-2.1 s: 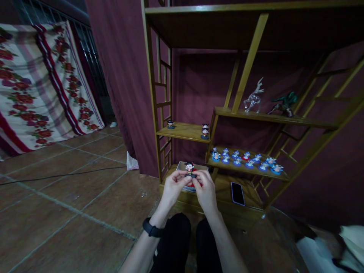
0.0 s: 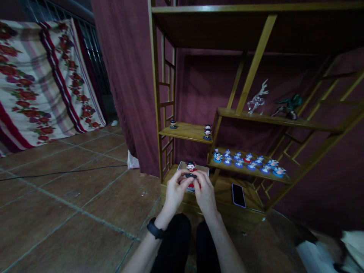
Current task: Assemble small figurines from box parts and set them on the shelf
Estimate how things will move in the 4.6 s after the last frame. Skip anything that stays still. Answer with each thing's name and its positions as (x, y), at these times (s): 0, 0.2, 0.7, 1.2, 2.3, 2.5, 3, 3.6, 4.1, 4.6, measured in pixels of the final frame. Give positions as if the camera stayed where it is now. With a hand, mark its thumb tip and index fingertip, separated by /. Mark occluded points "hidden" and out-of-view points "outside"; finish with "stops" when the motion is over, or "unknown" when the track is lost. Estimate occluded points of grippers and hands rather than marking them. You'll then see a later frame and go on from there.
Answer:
black-haired figurine on a dark round base: (191, 169) (189, 169) (188, 171) (190, 172) (193, 177) (193, 177) (188, 175) (186, 172) (182, 171) (182, 171)
left hand: (193, 180)/(190, 174) (189, 178)/(186, 171) (187, 180)/(187, 173) (187, 182)/(188, 175) (194, 186)/(190, 176) (194, 185)/(189, 174) (189, 183)/(188, 174) (183, 182)/(185, 177) (177, 178)/(181, 176) (177, 179)/(182, 175)
right hand: (196, 180)/(192, 173) (197, 179)/(195, 171) (197, 180)/(191, 174) (198, 182)/(191, 177) (196, 182)/(196, 177) (195, 181)/(195, 177) (194, 181)/(193, 177) (193, 181)/(191, 176) (189, 182)/(188, 176) (188, 183)/(186, 176)

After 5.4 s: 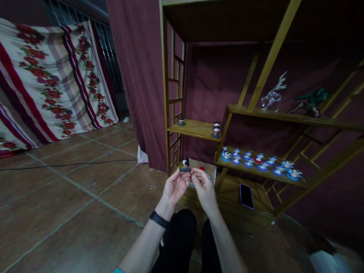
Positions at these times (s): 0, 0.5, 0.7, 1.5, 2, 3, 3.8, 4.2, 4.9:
black-haired figurine on a dark round base: (185, 165) (189, 167) (191, 164) (189, 156) (189, 155) (187, 155) (185, 155) stops
left hand: (181, 170)/(187, 168) (190, 176)/(188, 165) (192, 174)/(190, 164) (192, 164)/(189, 155) (191, 163)/(189, 154) (191, 164)/(187, 154) (189, 163)/(186, 155) (183, 160)/(184, 156) (182, 156)/(186, 154)
right hand: (194, 177)/(192, 170) (197, 173)/(195, 168) (197, 171)/(196, 166) (194, 161)/(194, 156) (195, 161)/(195, 157) (194, 160)/(194, 157) (192, 161)/(193, 158) (194, 163)/(193, 159) (195, 177)/(194, 175)

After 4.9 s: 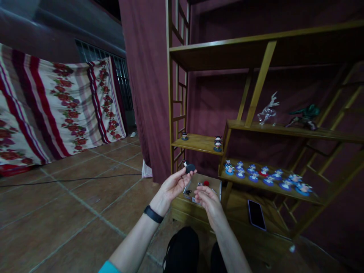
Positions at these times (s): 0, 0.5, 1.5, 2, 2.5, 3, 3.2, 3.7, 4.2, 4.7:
black-haired figurine on a dark round base: (188, 167) (196, 178) (215, 197) (214, 203) (209, 214) stops
left hand: (186, 170)/(190, 168) (201, 188)/(197, 180) (213, 208)/(215, 197) (214, 215)/(214, 206) (211, 223)/(210, 214) (211, 224)/(208, 217) (209, 223)/(206, 215) stops
right hand: (199, 192)/(198, 189) (205, 188)/(204, 182) (213, 203)/(214, 200) (215, 211)/(215, 208) (213, 219)/(212, 214) stops

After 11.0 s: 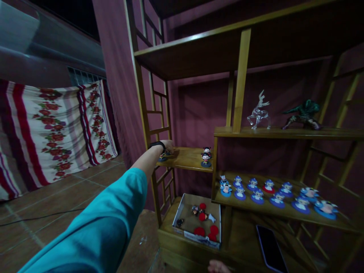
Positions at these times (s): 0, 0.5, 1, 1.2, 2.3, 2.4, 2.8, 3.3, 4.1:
left hand: (177, 149)/(176, 149) (175, 145)/(173, 140) (158, 161)/(155, 155) (163, 161)/(156, 155) (163, 162)/(154, 154) (158, 169)/(153, 159) (175, 227)/(176, 216) (185, 212)/(184, 205) (180, 201)/(179, 199)

